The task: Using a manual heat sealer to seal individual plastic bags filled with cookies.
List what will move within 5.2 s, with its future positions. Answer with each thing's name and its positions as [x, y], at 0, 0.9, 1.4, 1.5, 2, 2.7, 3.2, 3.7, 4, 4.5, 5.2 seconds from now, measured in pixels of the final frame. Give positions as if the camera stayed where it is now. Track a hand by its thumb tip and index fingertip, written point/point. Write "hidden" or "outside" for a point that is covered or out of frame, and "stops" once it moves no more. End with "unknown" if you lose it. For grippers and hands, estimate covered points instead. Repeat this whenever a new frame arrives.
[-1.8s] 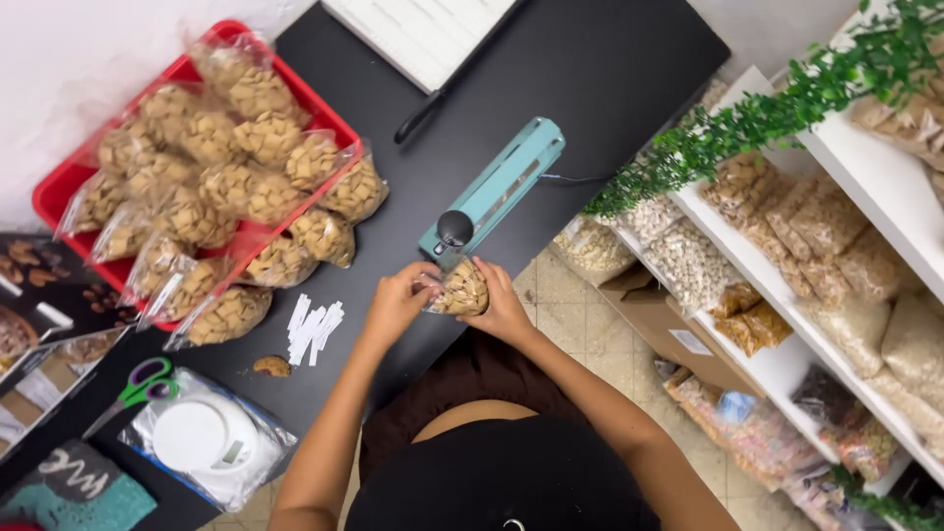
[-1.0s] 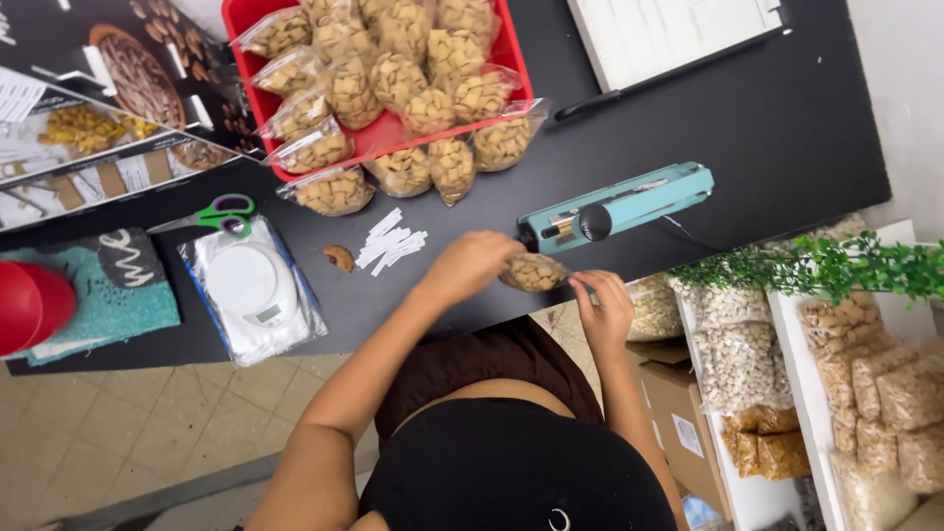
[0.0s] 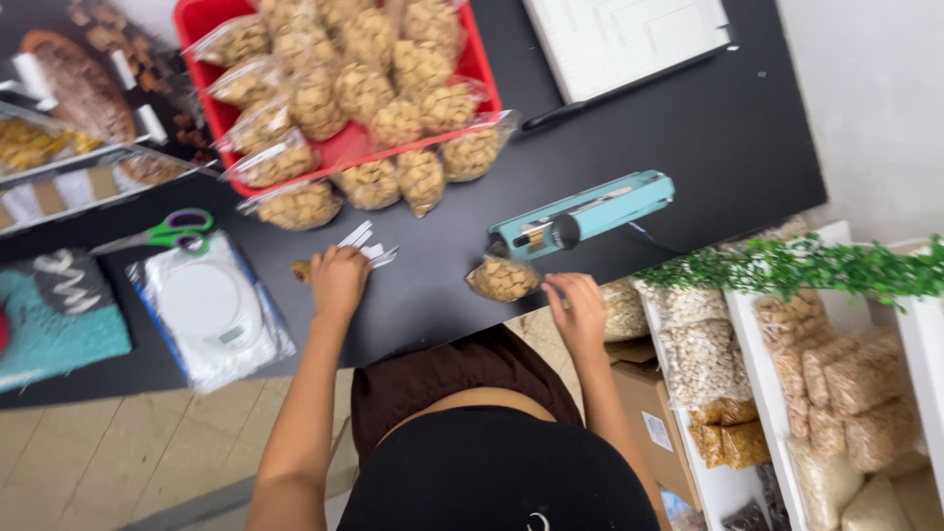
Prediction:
clear bag of cookies: [503, 277] [508, 274] [527, 281] [526, 281] [518, 276] [510, 278] stops
white paper label strip: hidden [399, 267] [529, 290] [541, 287] [540, 271] hidden hidden hidden [519, 266] stops
left hand: [370, 268]/[366, 264] [385, 272]/[384, 269] [523, 285]/[514, 285] [529, 283]/[518, 283] [513, 264]/[510, 256] [501, 270]/[507, 260] [501, 266]/[508, 258] [499, 264]/[516, 255] [493, 256]/[498, 239] [496, 264]/[506, 253] [492, 261]/[494, 257]
right hand: [543, 283]/[544, 279] [543, 300]/[545, 298] [539, 298]/[541, 285] [533, 303]/[542, 280] [561, 280]/[561, 275] [529, 269]/[524, 269] [520, 280]/[515, 265] [521, 297]/[534, 271] [549, 276]/[561, 268] [538, 287]/[549, 269] [549, 278]/[549, 276]

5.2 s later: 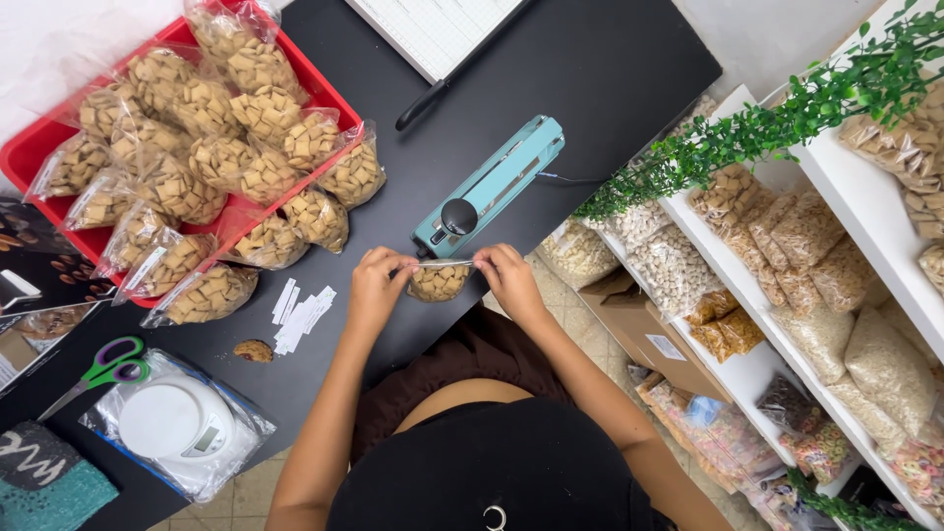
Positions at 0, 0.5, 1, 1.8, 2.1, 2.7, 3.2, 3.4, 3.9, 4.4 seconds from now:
clear bag of cookies: [438, 279] [441, 278] [442, 278] [500, 251] [510, 230] [516, 220] [515, 217] [518, 216] [520, 216] [525, 215]
white paper label strip: [443, 263] [440, 262] [438, 262] [478, 228] [488, 204] [488, 198] hidden hidden hidden hidden
left hand: [416, 268]/[415, 263] [414, 260]/[419, 258] [410, 260]/[413, 258] [447, 247]/[454, 248] [428, 223]/[432, 219] [478, 203]/[489, 194] [470, 211]/[486, 196] [465, 216]/[481, 203] [459, 223]/[475, 202] [470, 199]/[446, 199]
right hand: [474, 261]/[474, 259] [479, 258]/[475, 259] [473, 258]/[465, 260] [505, 207]/[497, 218] [517, 186]/[511, 194] [517, 171]/[509, 179] [514, 167]/[509, 175] [516, 165]/[512, 173] stops

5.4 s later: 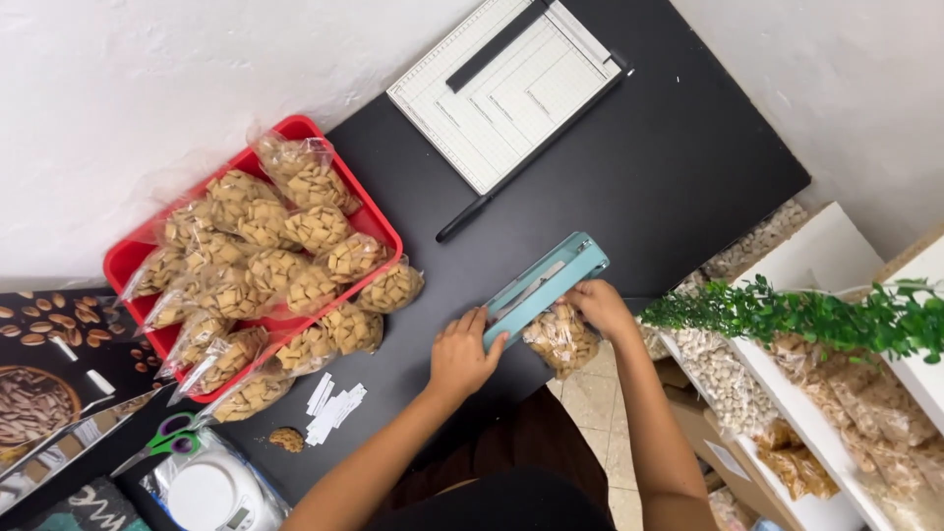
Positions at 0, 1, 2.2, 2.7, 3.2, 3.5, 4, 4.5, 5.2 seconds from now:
clear bag of cookies: [561, 335] [563, 333] [520, 417] [394, 455] [190, 359] [257, 332] [245, 355] stops
teal heat sealer: [541, 289] [545, 296] [523, 319] stops
clear bag of cookies: [233, 294] [233, 294] [233, 294] [233, 294] [233, 294] [233, 294] [232, 284] [227, 360] [405, 398]
left hand: [504, 335]/[484, 310] [511, 340]/[490, 311] [472, 403]/[474, 381] [398, 438]/[391, 437] [166, 334]/[196, 359] [244, 336]/[252, 342] [194, 297]/[207, 274] [171, 361]/[188, 362] outside/[199, 449]
right hand: [565, 296]/[565, 301] [562, 287]/[561, 285] [531, 362]/[529, 363] [447, 442]/[433, 425] [451, 436]/[446, 429] [453, 433]/[446, 427] [452, 430]/[446, 425] [427, 437]/[420, 425] [393, 491]/[377, 386]

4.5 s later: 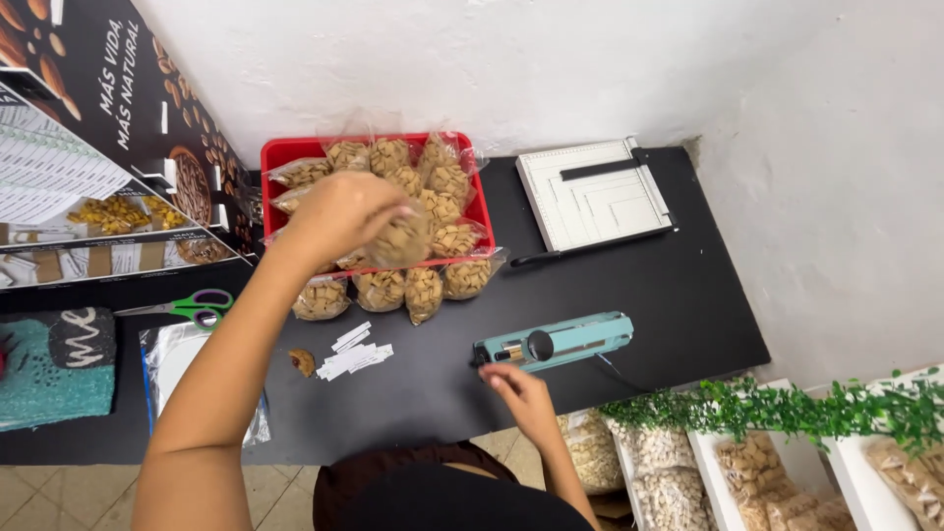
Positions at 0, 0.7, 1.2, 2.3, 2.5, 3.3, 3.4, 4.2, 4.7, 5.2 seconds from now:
clear bag of cookies: [398, 236] [485, 341] [489, 332] [493, 365] [502, 362] [499, 375] [501, 378] [510, 409] [503, 413] [466, 399]
left hand: [403, 204]/[404, 213] [480, 304]/[482, 232] [484, 320]/[480, 300] [423, 281]/[427, 280] [482, 354]/[482, 305] [497, 321]/[507, 336] [505, 328]/[509, 340] [509, 394]/[527, 397] [511, 407]/[540, 405] [468, 388]/[493, 382]
right hand: [492, 376]/[481, 371] [467, 393]/[492, 309] [465, 373]/[495, 307] [548, 327]/[520, 327] [555, 326]/[532, 328] [553, 339]/[560, 328] [558, 347]/[565, 337] [540, 380]/[548, 363] [532, 391]/[536, 368] [475, 443]/[464, 381]

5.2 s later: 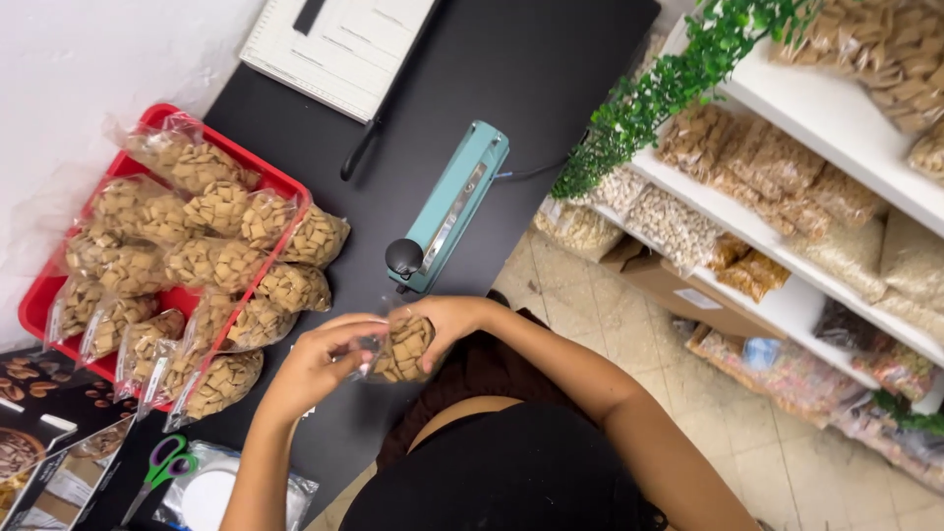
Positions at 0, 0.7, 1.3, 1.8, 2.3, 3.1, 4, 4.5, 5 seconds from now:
clear bag of cookies: [398, 345] [471, 253] [483, 226] stops
left hand: [371, 357]/[386, 332] [428, 242]/[439, 219] [431, 212]/[443, 186] [432, 210]/[446, 182] [432, 212]/[442, 181] [436, 215]/[437, 189] [434, 213]/[439, 185] [433, 213]/[441, 190] [426, 215]/[443, 195]
right hand: [425, 383]/[379, 337] [460, 258]/[451, 234] [480, 215]/[481, 210] [485, 207]/[492, 209] [502, 164]/[505, 151] [443, 172]/[434, 170] [446, 176]/[437, 172] stops

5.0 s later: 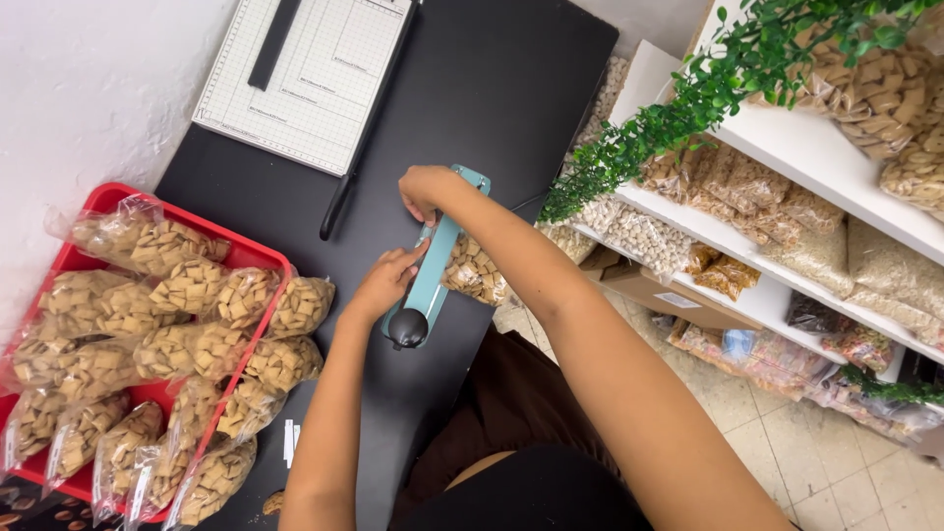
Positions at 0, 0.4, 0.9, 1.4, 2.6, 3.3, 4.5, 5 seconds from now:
teal heat sealer: [437, 255] [437, 255] [437, 255] [437, 255] [435, 237] stops
right hand: [435, 225]/[421, 221] [433, 218]/[418, 217] [431, 213]/[425, 215] [430, 215]/[424, 217] [353, 346]/[348, 313] [369, 325]/[344, 308] [369, 327]/[341, 303] [370, 328]/[349, 310]

